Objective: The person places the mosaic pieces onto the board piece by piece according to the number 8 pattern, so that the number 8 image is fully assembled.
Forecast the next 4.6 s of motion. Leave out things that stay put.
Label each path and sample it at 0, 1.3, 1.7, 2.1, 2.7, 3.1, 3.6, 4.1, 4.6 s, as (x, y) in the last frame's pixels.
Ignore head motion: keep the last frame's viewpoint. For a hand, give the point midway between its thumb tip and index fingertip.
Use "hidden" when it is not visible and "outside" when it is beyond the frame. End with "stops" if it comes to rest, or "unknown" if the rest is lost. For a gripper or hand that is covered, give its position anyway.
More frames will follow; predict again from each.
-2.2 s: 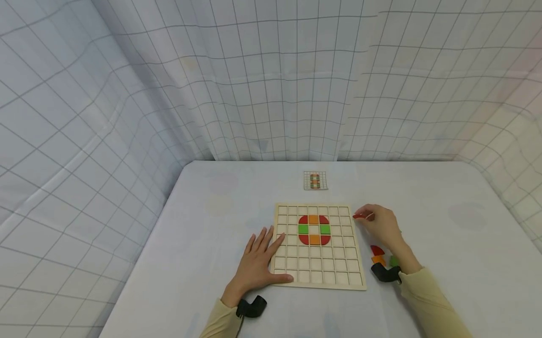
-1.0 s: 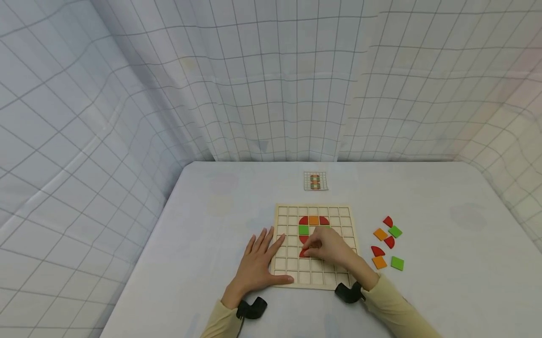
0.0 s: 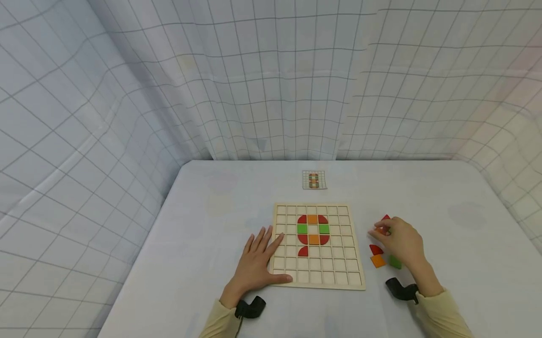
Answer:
orange square tile: (379, 231) (332, 242) (315, 251) stops
red quarter-circle tile: (386, 218) (386, 218) (386, 218) (386, 218) (386, 218) (386, 218) (386, 219) (361, 223) (326, 248)
right hand: (363, 232) (325, 244) (307, 250) (304, 253) (310, 248) (363, 223) (377, 222) (354, 226) (319, 248)

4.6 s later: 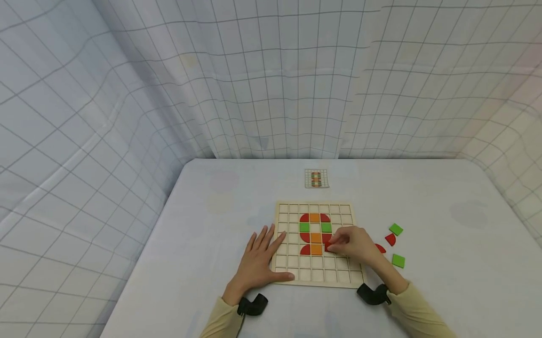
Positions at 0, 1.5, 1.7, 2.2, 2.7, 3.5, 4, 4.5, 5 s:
green square tile: (395, 229) (395, 229) (395, 228) (396, 227) (385, 225) (306, 261) stops
right hand: (321, 246) (380, 226) (390, 229) (389, 232) (378, 230) (299, 260) (298, 263) (307, 265) (354, 251)

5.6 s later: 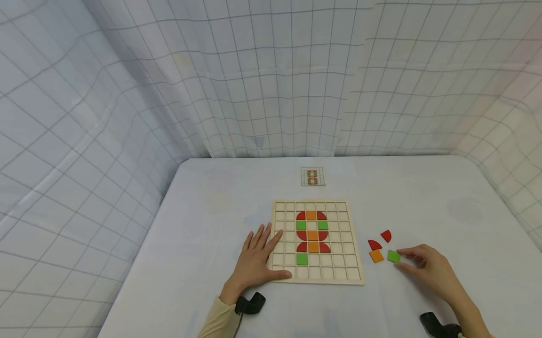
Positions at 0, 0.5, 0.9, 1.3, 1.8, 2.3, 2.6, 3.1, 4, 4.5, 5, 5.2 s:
green square tile: (394, 256) (391, 256) (347, 259) (326, 259) stops
red quarter-circle tile: (374, 245) (374, 245) (374, 245) (374, 245) (374, 245) (374, 244) (374, 243) (372, 243) (303, 268) stops
right hand: (387, 260) (384, 258) (342, 260) (320, 258) (318, 261) (337, 251) (360, 243) (360, 245) (293, 268) (292, 270) stops

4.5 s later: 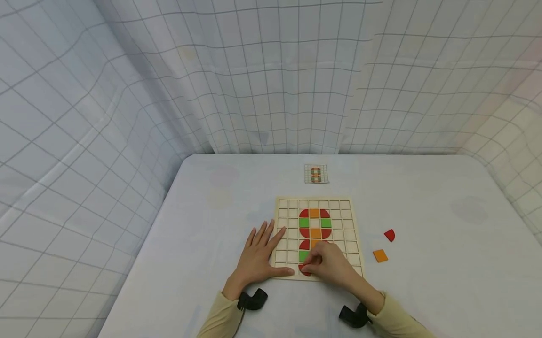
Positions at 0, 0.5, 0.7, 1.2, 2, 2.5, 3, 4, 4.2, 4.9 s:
orange square tile: (380, 255) (380, 255) (380, 255) (380, 255) (379, 254) (380, 261) (351, 261) (316, 270) stops
right hand: (294, 268) (295, 271) (295, 271) (297, 271) (367, 254) (373, 263) (347, 263) (309, 273) (309, 274) (375, 234)

